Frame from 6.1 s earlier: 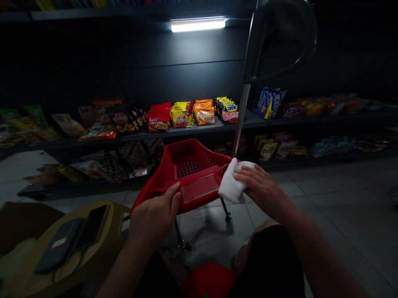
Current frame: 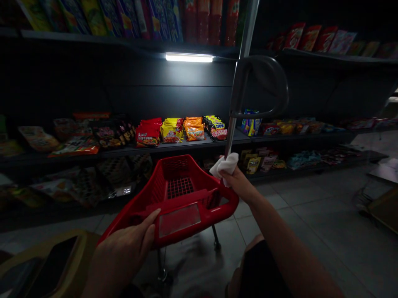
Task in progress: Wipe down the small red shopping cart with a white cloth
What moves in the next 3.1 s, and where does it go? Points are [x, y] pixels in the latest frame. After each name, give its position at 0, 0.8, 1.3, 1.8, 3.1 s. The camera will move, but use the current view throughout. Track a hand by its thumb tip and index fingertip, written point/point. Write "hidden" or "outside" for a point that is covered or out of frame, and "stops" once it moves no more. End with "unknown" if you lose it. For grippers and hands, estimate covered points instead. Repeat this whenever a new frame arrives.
white cloth: [224, 166] [229, 205] [223, 216] [240, 210] [218, 223]
left hand: [151, 228]/[157, 210] [149, 227]/[155, 209] [155, 224]/[158, 207] [160, 225]/[163, 207] unknown
right hand: [220, 168]/[220, 159] [226, 213]/[221, 197] [218, 226]/[219, 200] [236, 214]/[241, 195] [221, 229]/[227, 231]

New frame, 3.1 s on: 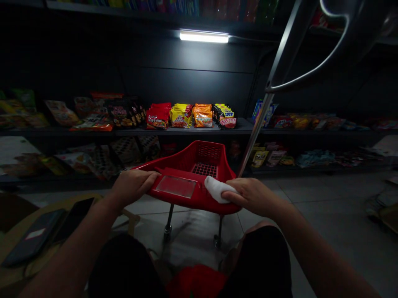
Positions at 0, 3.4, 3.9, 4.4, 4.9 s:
white cloth: [218, 190] hidden hidden hidden [203, 173]

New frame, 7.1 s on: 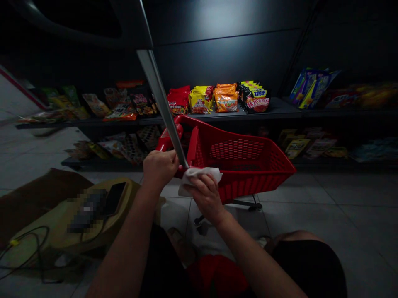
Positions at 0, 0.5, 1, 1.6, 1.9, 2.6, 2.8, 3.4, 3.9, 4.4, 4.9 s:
small red shopping cart: [221, 161] [224, 163] [226, 164] [230, 161] [230, 160] [221, 162] [218, 164] [213, 166] [208, 168] [206, 169] [204, 167]
white cloth: [196, 176] [199, 181] [215, 192] [219, 203] [218, 196] [214, 190] [240, 187] [253, 188] [233, 185] [264, 178] [220, 178]
left hand: [178, 154]/[173, 161] [184, 153]/[179, 158] [185, 153]/[184, 156] [224, 169]/[222, 168] [218, 170]/[219, 173] [209, 171]/[204, 175] [207, 171]/[202, 175] [202, 173]/[197, 178] [195, 176]/[189, 181] stops
right hand: [194, 194]/[186, 191] [201, 196]/[193, 191] [210, 210]/[204, 206] [214, 212]/[210, 210] [216, 207]/[211, 204] [211, 199]/[206, 193] [240, 191]/[234, 185] [255, 193]/[251, 184] [233, 194]/[228, 185] [264, 186]/[259, 174] [214, 198]/[212, 182]

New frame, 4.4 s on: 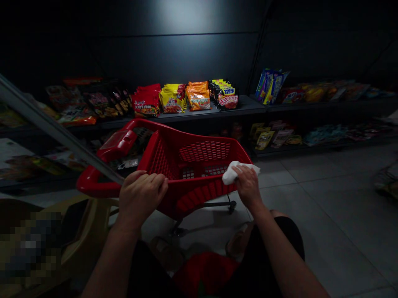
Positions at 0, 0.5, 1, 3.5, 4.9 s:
white cloth: [235, 171] [193, 178] [235, 168] [239, 171] [178, 197]
left hand: [165, 180]/[160, 185] [163, 181]/[157, 187] [164, 179]/[159, 186] [177, 172]/[169, 178] [178, 171]/[171, 176]
right hand: [236, 179]/[230, 168] [189, 199]/[185, 183] [234, 176]/[231, 167] [238, 177]/[241, 171] [181, 203]/[173, 195]

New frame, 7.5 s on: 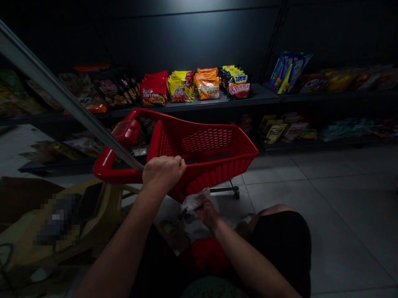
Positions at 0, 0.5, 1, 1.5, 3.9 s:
white cloth: hidden [195, 192] [249, 167] [250, 168] [226, 185]

